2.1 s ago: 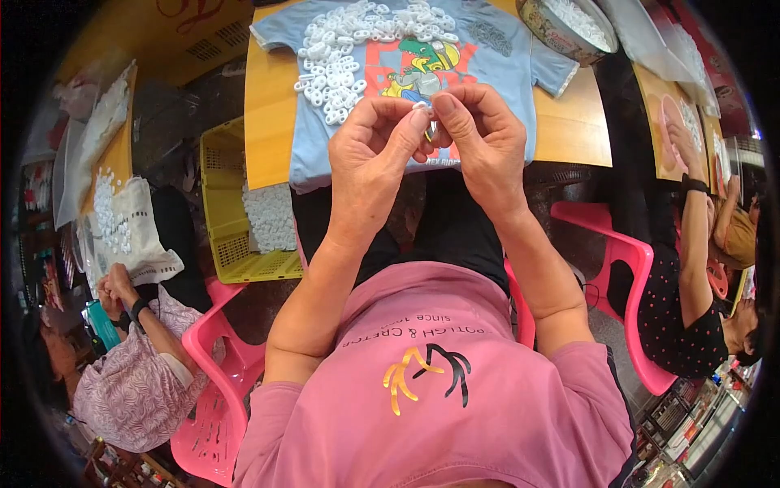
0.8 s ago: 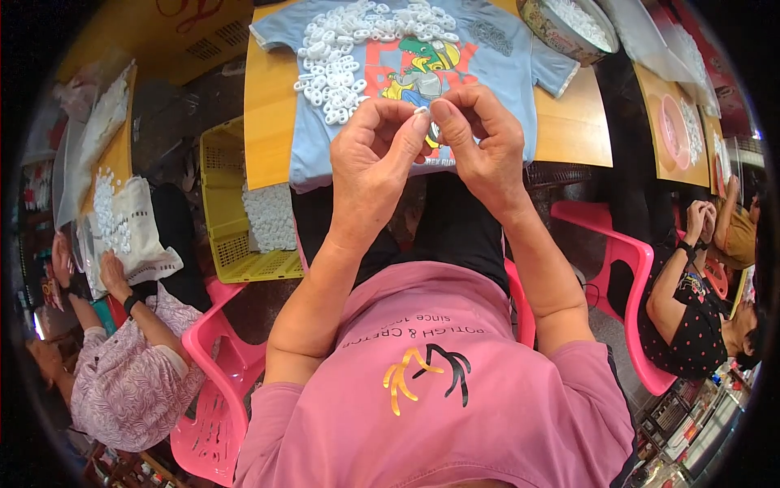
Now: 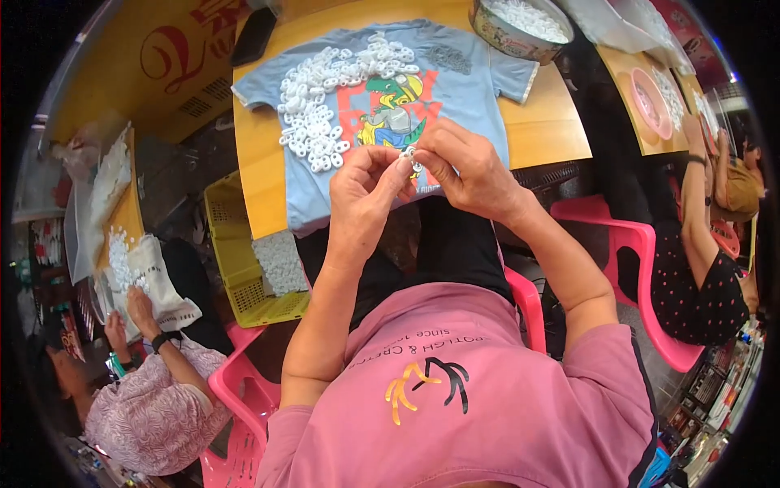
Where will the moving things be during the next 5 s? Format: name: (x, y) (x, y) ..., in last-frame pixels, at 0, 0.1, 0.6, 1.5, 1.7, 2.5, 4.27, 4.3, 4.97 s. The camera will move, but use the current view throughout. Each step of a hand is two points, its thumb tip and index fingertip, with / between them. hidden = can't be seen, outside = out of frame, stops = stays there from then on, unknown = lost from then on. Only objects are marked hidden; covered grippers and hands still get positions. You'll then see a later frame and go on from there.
small white plastic cord-lock insert: (407, 154) (409, 154) (402, 158) (400, 148) (399, 150) (417, 167) (411, 159) stops
right hand: (422, 155)/(427, 150) (422, 158)/(428, 154) (421, 161)/(425, 154) (430, 144)/(423, 135) (429, 153)/(427, 142) (430, 174)/(436, 165) (421, 160)/(428, 166) (423, 155)/(428, 162) (443, 151)/(434, 145)

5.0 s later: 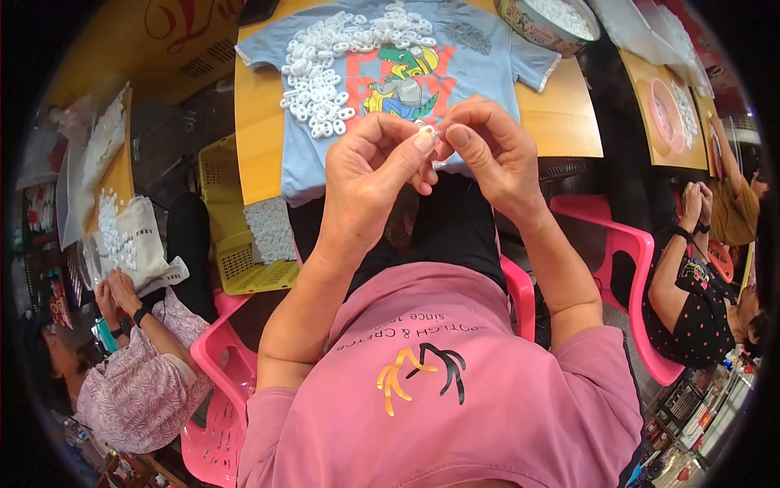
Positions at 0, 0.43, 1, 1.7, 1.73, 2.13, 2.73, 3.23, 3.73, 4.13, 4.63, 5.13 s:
small white plastic cord-lock insert: (428, 132) (443, 168) (449, 153) (398, 109) (397, 109) (397, 95) (399, 120) (408, 136) (409, 135) (404, 130) hidden hidden
white oval plastic cord-lock shell: hidden hidden hidden hidden hidden (429, 78) (419, 121) (428, 123) (418, 129) (408, 127) (397, 145) (369, 164)
left hand: (426, 136)/(425, 141) (443, 173)/(437, 173) (450, 163)/(445, 164) (399, 112)/(398, 113) (397, 112)/(396, 114) (398, 101)/(397, 94) (400, 128)/(400, 120) (410, 140)/(407, 138) (411, 141)/(407, 142) (407, 140)/(405, 140) (374, 150)/(416, 123) (361, 184)/(407, 164)
right hand: (457, 129)/(447, 122) (459, 169)/(475, 164) (456, 155)/(461, 156) (432, 40)/(436, 34) (431, 42)/(435, 35) (438, 78)/(426, 73) (433, 118)/(423, 116) (441, 127)/(432, 113) (430, 137)/(426, 120) (420, 135)/(414, 122) (414, 140)/(409, 94) (382, 171)/(401, 91)

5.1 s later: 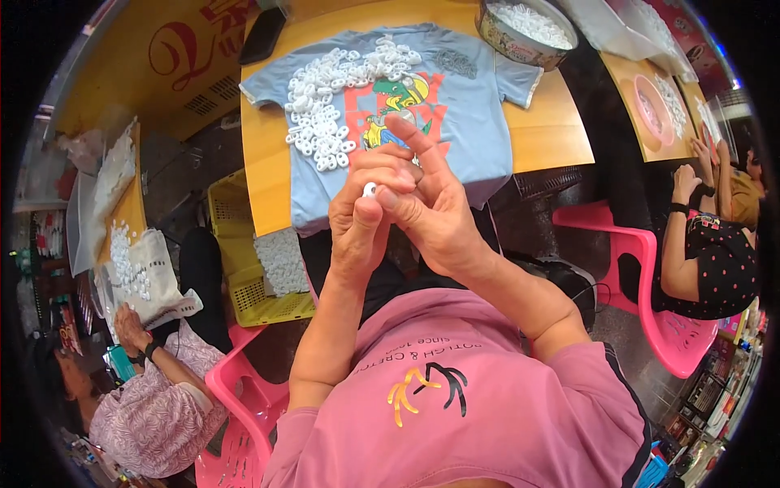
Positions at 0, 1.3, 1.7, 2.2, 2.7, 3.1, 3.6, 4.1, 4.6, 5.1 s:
left hand: (364, 209)/(405, 188) (426, 282)/(426, 280) (387, 227)/(385, 208) (336, 196)/(330, 178) (288, 255)/(282, 232) (302, 257)/(287, 235) (300, 271)/(284, 247) (336, 230)/(321, 206) (349, 225)/(345, 212) (233, 267)/(238, 258)
right hand: (383, 196)/(394, 121) (452, 81)/(449, 90) (472, 80)/(461, 84) (460, 239)/(463, 238) (400, 221)/(399, 220) (376, 182)/(374, 180) (388, 204)/(386, 202) (443, 228)/(443, 223) (467, 254)/(465, 252) (294, 271)/(241, 262)

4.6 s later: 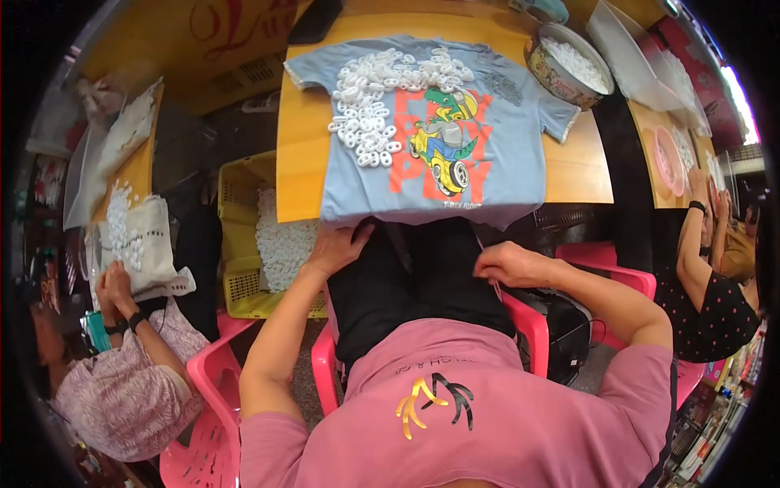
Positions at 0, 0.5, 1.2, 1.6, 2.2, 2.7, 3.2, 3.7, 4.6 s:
left hand: (367, 229)/(365, 215) (240, 252)/(246, 243) (359, 229)/(365, 245) (366, 245)/(370, 269) (405, 234)/(401, 253) (397, 93)/(408, 76) (407, 94)/(417, 87) (395, 107)/(411, 93) (402, 153)/(409, 139)
right hand: (482, 275)/(480, 273) (312, 266)/(261, 245) (395, 256)/(377, 230) (405, 286)/(377, 257) (434, 263)/(415, 251) (496, 122)/(493, 121) (497, 127)/(494, 126) (498, 126)/(493, 124) (432, 109)/(434, 103)

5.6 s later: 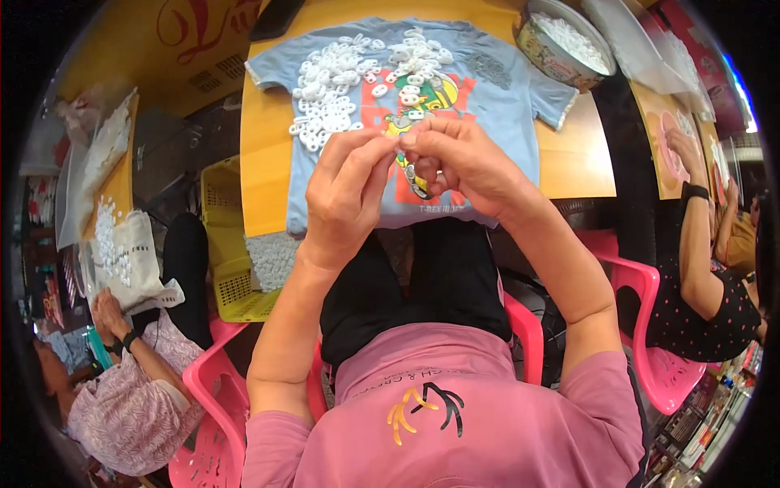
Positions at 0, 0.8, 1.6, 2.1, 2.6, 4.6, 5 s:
small white plastic cord-lock insert: (401, 140) (380, 139) (384, 144) (404, 142) (412, 149) (422, 182) (410, 167)
left hand: (386, 154)/(391, 140) (370, 141)/(377, 131) (380, 147)/(378, 143) (400, 150)/(401, 143) (410, 160)/(409, 150) (418, 189)/(415, 185) (408, 175)/(408, 174)
right hand: (410, 133)/(409, 149) (494, 82)/(491, 75) (488, 105)/(490, 98) (457, 122)/(443, 113) (439, 138)/(420, 138) (431, 184)/(441, 178) (423, 174)/(432, 168)

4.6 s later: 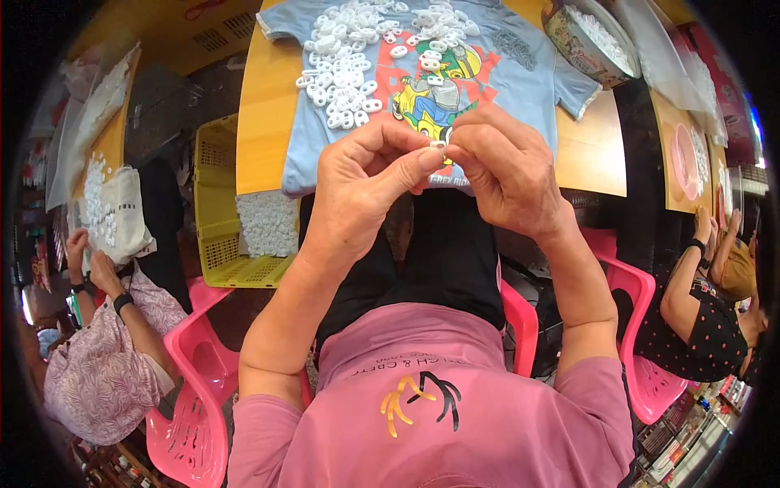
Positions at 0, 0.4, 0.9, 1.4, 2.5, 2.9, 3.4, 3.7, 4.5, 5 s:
small white plastic cord-lock insert: (439, 145) (427, 128) (436, 140) (402, 124) (379, 104) (396, 115) (392, 119) stops
white oval plastic cord-lock shell: hidden hidden hidden hidden (418, 99) (429, 101) (422, 111) (421, 112) (407, 118) (394, 110)
left hand: (434, 152)/(430, 147) (424, 136)/(423, 136) (431, 146)/(429, 145) (401, 130)/(400, 127) (376, 115)/(381, 107) (389, 125)/(391, 111) (390, 129)/(391, 121) stops
right hand: (449, 148)/(460, 143) (440, 137)/(450, 133) (448, 146)/(457, 146) (423, 117)/(426, 118) (436, 104)/(410, 82) (439, 104)/(417, 87) (439, 111)/(419, 85) (438, 118)/(422, 90) (424, 125)/(414, 97) (409, 121)/(399, 99)

